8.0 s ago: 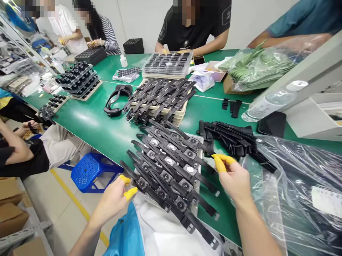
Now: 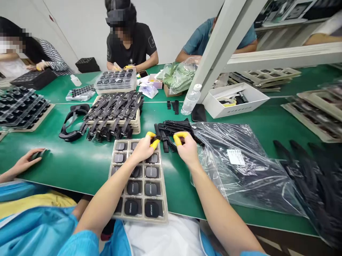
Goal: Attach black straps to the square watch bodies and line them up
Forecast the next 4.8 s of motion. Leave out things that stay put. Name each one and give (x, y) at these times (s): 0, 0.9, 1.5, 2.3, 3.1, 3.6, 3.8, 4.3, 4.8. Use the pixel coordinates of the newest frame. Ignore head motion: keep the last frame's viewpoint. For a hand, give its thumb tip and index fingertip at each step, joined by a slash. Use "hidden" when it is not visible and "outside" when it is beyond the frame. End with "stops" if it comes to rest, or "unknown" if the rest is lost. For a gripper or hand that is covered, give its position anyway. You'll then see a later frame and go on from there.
square black watch body: (154, 139) (154, 139) (155, 139) (160, 142) (161, 142) (161, 142) (155, 139) (136, 130) (143, 133)
black watch strap: (167, 139) (190, 139) (176, 143) (166, 146) (168, 146) (170, 150) (172, 154) (156, 144) (155, 150)
left hand: (157, 142)/(157, 138) (157, 140)/(154, 137) (157, 140)/(159, 135) (154, 145)/(165, 138) (159, 146)/(166, 137) (160, 145)/(163, 137) (162, 141)/(159, 138) (143, 128)/(136, 130) (148, 132)/(146, 130)
right hand: (175, 137)/(174, 137) (179, 135)/(184, 136) (174, 138)/(173, 141) (163, 144)/(163, 149) (165, 142)/(168, 147) (166, 141)/(168, 146) (167, 139)/(165, 145) (161, 146)/(162, 154) (166, 140)/(169, 143)

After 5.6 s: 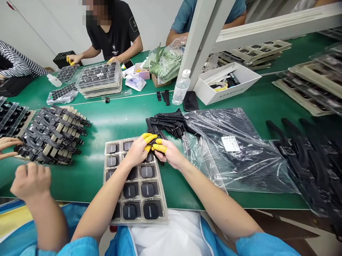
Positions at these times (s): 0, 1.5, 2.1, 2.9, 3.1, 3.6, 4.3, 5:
square black watch body: (151, 142) (156, 136) (154, 135) (153, 136) (155, 136) (169, 139) (141, 137) (143, 142)
black watch strap: hidden (149, 127) (150, 124) (154, 130) (154, 132) (157, 137) (133, 134) hidden
black watch strap with buckle: (160, 153) (161, 147) (158, 148) (156, 149) (156, 149) (176, 147) (152, 140) (156, 146)
small black strap piece: (106, 100) (106, 100) (106, 99) (149, 88) stops
left hand: (148, 145)/(157, 136) (138, 129)/(135, 121) (107, 97)/(103, 97) (152, 82)/(148, 82) (152, 89)/(152, 87) (160, 143)/(171, 134) (128, 137)/(132, 134) (133, 142)/(133, 141)
right hand: (152, 145)/(156, 148) (155, 139)/(158, 143) (154, 142)/(152, 144) (155, 143)/(154, 148) (154, 143)/(155, 148) (165, 148)/(166, 146) (157, 144)/(153, 141) (165, 132)/(162, 131)

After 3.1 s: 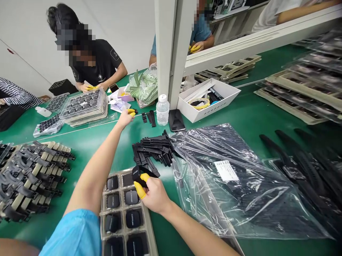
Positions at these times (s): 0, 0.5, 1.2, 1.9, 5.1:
clear tray of strapped black watches: (307, 178) (307, 178) (307, 178) (307, 178) outside
square black watch body: (137, 173) (152, 178) (125, 172) (127, 177) (130, 176)
black watch strap: (138, 167) (139, 175) (117, 168) hidden (109, 173)
black watch strap with buckle: (144, 184) (163, 183) (138, 172) (143, 178) (146, 179)
left hand: (136, 114)/(136, 111) (140, 186)/(152, 173) (110, 175)/(115, 170) (114, 181)/(116, 178) (119, 183)/(123, 181)
right hand: (137, 182)/(140, 187) (146, 193)/(148, 187) (141, 182)/(138, 178) (150, 165)/(146, 164) outside

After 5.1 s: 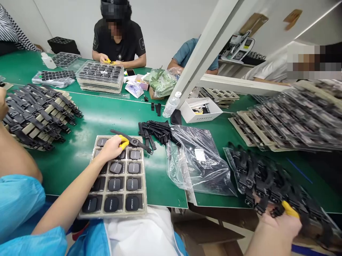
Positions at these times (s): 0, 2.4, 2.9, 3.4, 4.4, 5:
clear tray of strapped black watches: (270, 186) hidden (115, 113) stops

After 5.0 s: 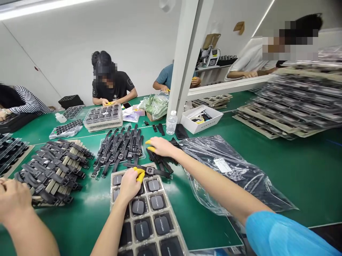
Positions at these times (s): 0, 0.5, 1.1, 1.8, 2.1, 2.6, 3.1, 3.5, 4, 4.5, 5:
square black watch body: hidden hidden (135, 177) (153, 174) (155, 175) (156, 174) (156, 175) (153, 173) (131, 163) (156, 174) (158, 175)
black watch strap: hidden (178, 147) (185, 167) (168, 190) (168, 186) (167, 182) (165, 178) (167, 180) (148, 173) (160, 185) hidden
black watch strap with buckle: hidden hidden hidden hidden hidden hidden hidden hidden (170, 182) (171, 194) (169, 183)
left hand: (140, 174)/(143, 172) (133, 177)/(135, 173) (134, 179)/(137, 173) (153, 175)/(157, 165) (152, 178)/(163, 167) (152, 177)/(160, 167) (156, 178)/(161, 169) (156, 176)/(156, 166) (138, 160)/(132, 159) (157, 177)/(161, 168) (153, 178)/(162, 168)
right hand: (150, 148)/(148, 145) (175, 146)/(176, 145) (185, 144)/(185, 149) (160, 176)/(157, 181) (160, 178)/(160, 183) (160, 173)/(160, 177) (161, 172)/(163, 172) (162, 172)/(160, 171) (161, 176)/(163, 180) stops

